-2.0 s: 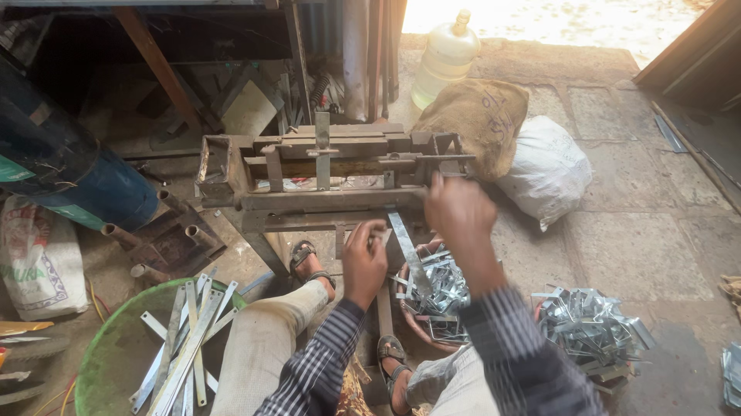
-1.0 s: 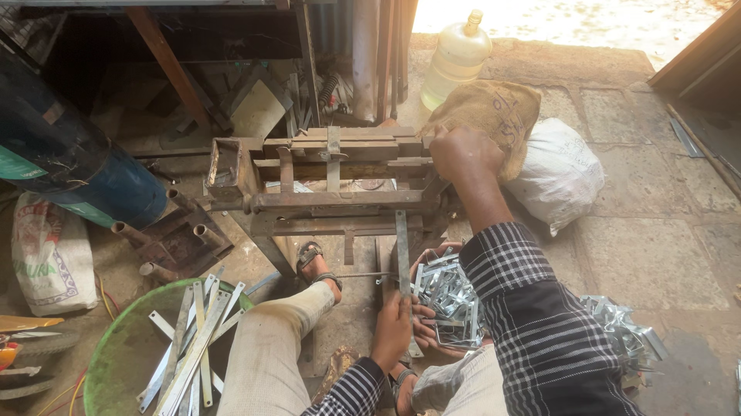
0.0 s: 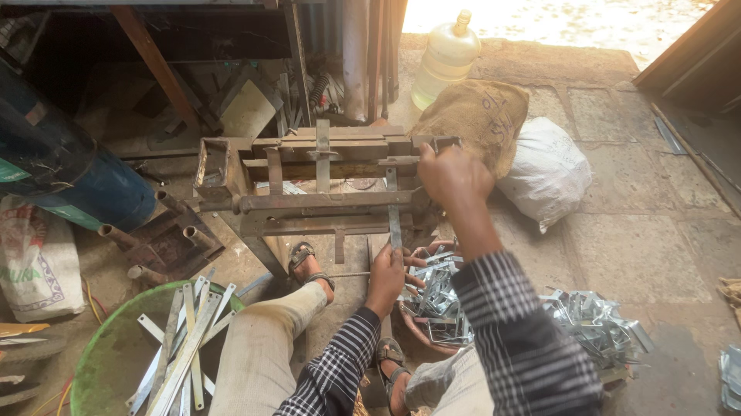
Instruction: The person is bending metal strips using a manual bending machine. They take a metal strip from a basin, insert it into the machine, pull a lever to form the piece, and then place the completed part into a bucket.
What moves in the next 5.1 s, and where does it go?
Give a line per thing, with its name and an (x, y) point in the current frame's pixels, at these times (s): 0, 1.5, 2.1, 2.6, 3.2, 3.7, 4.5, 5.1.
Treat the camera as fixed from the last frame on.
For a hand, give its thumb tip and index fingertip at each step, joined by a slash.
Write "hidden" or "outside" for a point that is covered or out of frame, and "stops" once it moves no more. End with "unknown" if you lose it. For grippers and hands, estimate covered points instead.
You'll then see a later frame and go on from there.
bending machine lever: (435, 185) (437, 170) (433, 171) (430, 173) (456, 176) (457, 176) (437, 168) (427, 173)
silver metal strip: (394, 214) (400, 268) (447, 261) hidden hidden hidden hidden hidden
silver metal strip: hidden hidden hidden hidden hidden hidden (339, 254) (401, 282)
left hand: (398, 248)/(409, 253) (413, 305)/(411, 296) (485, 293)/(445, 257) (239, 287)/(232, 283) (209, 338)/(198, 337) (200, 346)/(192, 345) (346, 283)/(343, 275) (402, 297)/(401, 292)
right hand: (428, 147)/(444, 171) (414, 133)/(430, 134) (402, 155)/(418, 148) (404, 149)/(420, 144) (428, 151)/(448, 141) (429, 155)/(450, 141) (401, 138)/(418, 136) (398, 140)/(412, 140)

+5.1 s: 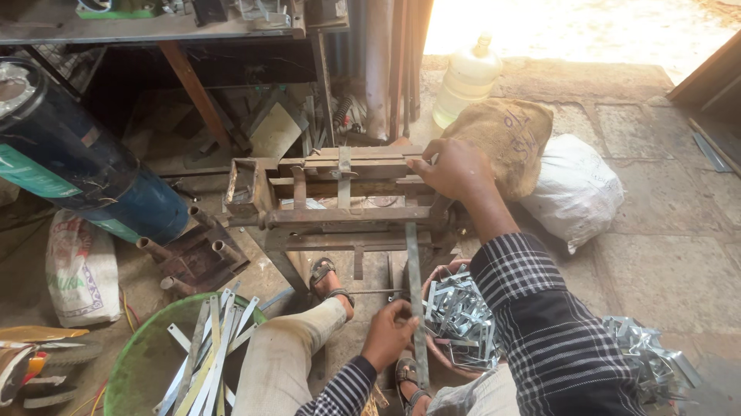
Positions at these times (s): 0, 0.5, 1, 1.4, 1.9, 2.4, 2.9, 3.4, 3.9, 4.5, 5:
bending machine lever: (441, 195) (444, 198) (442, 221) (439, 242) (458, 209) (446, 194) (445, 194) (444, 194) (449, 202) (440, 248) (466, 194)
silver metal strip: (417, 303) (415, 269) (416, 269) (417, 270) (430, 259) (400, 266) (416, 279) (413, 259) (416, 240) (419, 263) (441, 221)
left hand: (418, 319)/(417, 313) (416, 284)/(414, 280) (416, 277)/(412, 272) (395, 287)/(394, 285) (410, 254)/(412, 226) (415, 273)/(411, 274) (414, 314)/(430, 319) (413, 280)/(424, 272) (416, 270)/(431, 270) (387, 291)/(401, 288) (415, 255)/(412, 228)
right hand: (412, 163)/(427, 163) (411, 162)/(427, 162) (420, 189)/(437, 199) (428, 252)/(454, 231) (438, 158)/(457, 187) (427, 125)/(450, 156) (424, 127)/(449, 156) (422, 125)/(448, 156) (425, 140)/(448, 175) (449, 259)/(452, 256) (458, 149)/(472, 147)

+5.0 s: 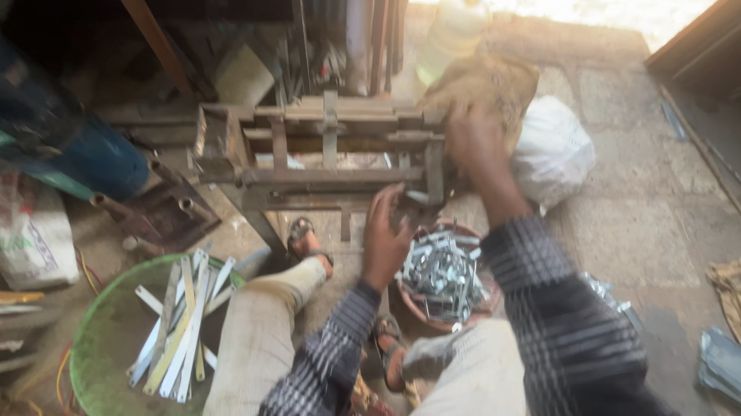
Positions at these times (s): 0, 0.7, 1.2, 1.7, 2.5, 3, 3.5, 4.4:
bending machine lever: (459, 156) (449, 150) (452, 149) (443, 150) (488, 157) (468, 161) (462, 159) (447, 157)
silver metal strip: (431, 185) (421, 294) (455, 268) hidden hidden hidden hidden hidden
silver metal strip: hidden hidden hidden hidden hidden hidden (211, 297) (403, 254)
left hand: (403, 220)/(401, 191) (420, 301)/(419, 295) (471, 277)/(453, 268) (317, 267)/(315, 261) (207, 324)/(204, 326) (214, 338)/(213, 342) (213, 327)/(207, 330) (405, 295)/(413, 296)
right hand: (454, 105)/(467, 104) (461, 113)/(458, 123) (456, 109)/(455, 129) (434, 114)/(448, 111) (456, 138)/(470, 140) (443, 137)/(464, 130) (438, 133)/(459, 126) (415, 120)/(430, 123)

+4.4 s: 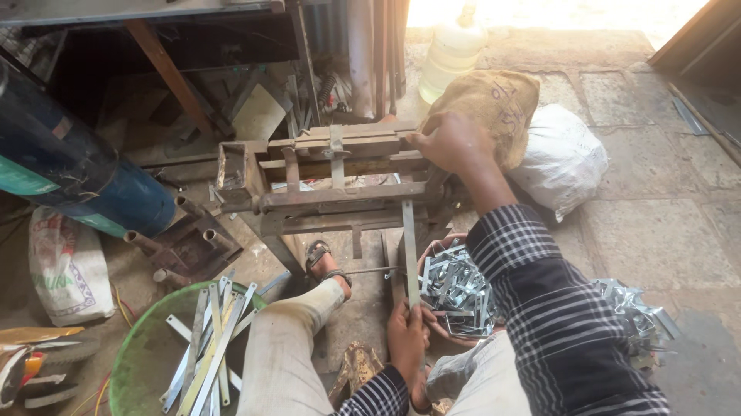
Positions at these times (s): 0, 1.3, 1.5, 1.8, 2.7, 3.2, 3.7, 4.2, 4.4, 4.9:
bending machine lever: (442, 169) (442, 215) (437, 222) (434, 224) (437, 166) (437, 167) (438, 176) (438, 220) stops
silver metal strip: (411, 266) (413, 256) (413, 256) (413, 256) (404, 257) (404, 225) (405, 211) (414, 242) stops
left hand: (415, 305)/(423, 306) (398, 261)/(404, 261) (390, 270)/(393, 269) (395, 266)/(392, 258) (424, 287)/(417, 262) (409, 255)/(417, 246) (410, 244)/(417, 236) (388, 269)/(393, 267) (388, 270)/(391, 265) (386, 262)/(388, 255)
right hand: (408, 138)/(424, 139) (426, 188)/(445, 175) (425, 233)/(453, 212) (421, 229)/(449, 225) (412, 109)/(444, 140) (410, 112)/(441, 141) (416, 127)/(447, 161) (447, 229)/(447, 228) (446, 239)/(442, 234) (445, 235)/(440, 229)

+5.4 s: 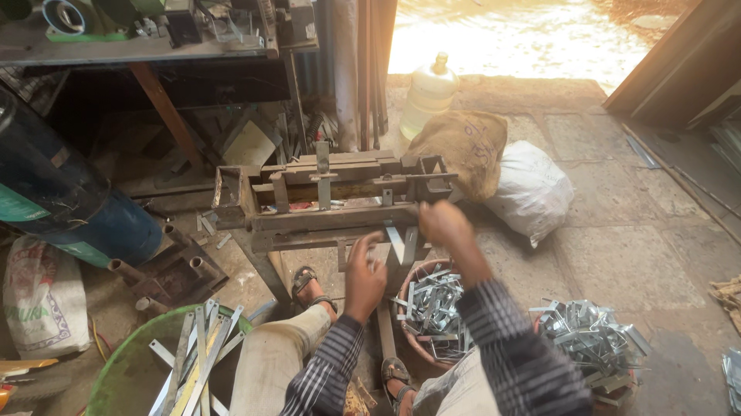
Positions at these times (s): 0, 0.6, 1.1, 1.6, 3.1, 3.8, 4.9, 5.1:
bending machine lever: (428, 220) (419, 190) (417, 194) (419, 187) (437, 189) (424, 191) (422, 193) (417, 211)
silver metal strip: (395, 239) (402, 261) (463, 284) hidden hidden hidden hidden hidden
dull metal strip: hidden hidden hidden hidden (226, 299) (380, 298) (397, 260) (396, 263)
left hand: (378, 261)/(379, 236) (400, 292)/(404, 289) (472, 294)/(458, 295) (249, 330)/(249, 326) (229, 315)/(243, 309) (369, 296)/(396, 304) (398, 261)/(410, 268) (393, 261)/(406, 266)
right hand: (423, 203)/(432, 223) (396, 157)/(412, 161) (386, 177)/(403, 169) (392, 189)/(406, 176) (406, 175)/(420, 166) (391, 168)/(404, 167) (387, 171)/(403, 174) (392, 189)/(408, 190)

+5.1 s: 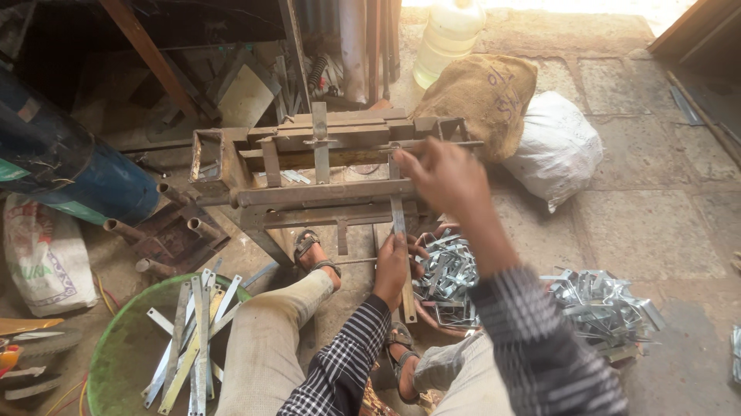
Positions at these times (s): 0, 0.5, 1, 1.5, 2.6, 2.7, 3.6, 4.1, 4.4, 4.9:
bending machine lever: (428, 185) (429, 221) (435, 162) (432, 162) (433, 161) (433, 161) (439, 215) (449, 171) (454, 151) (455, 150)
dull metal strip: (402, 239) (405, 258) (423, 226) (406, 252) (397, 216) (396, 213) (409, 237) (424, 200) (430, 262) (473, 261)
left hand: (399, 235)/(413, 241) (372, 242)/(382, 240) (408, 226)/(409, 208) (408, 282)/(419, 274) (400, 242)/(410, 242) (401, 239)/(411, 240) (380, 247)/(384, 242) (408, 221)/(406, 211) (426, 282)/(421, 273) (487, 275)/(467, 264)
right hand: (400, 158)/(419, 159) (437, 225)/(455, 212) (417, 94)/(450, 133) (413, 93)/(445, 139) (409, 94)/(444, 124) (410, 95)/(445, 125) (455, 212)/(444, 227) (434, 98)/(444, 125) (448, 132)/(457, 122) (455, 131)/(461, 136)

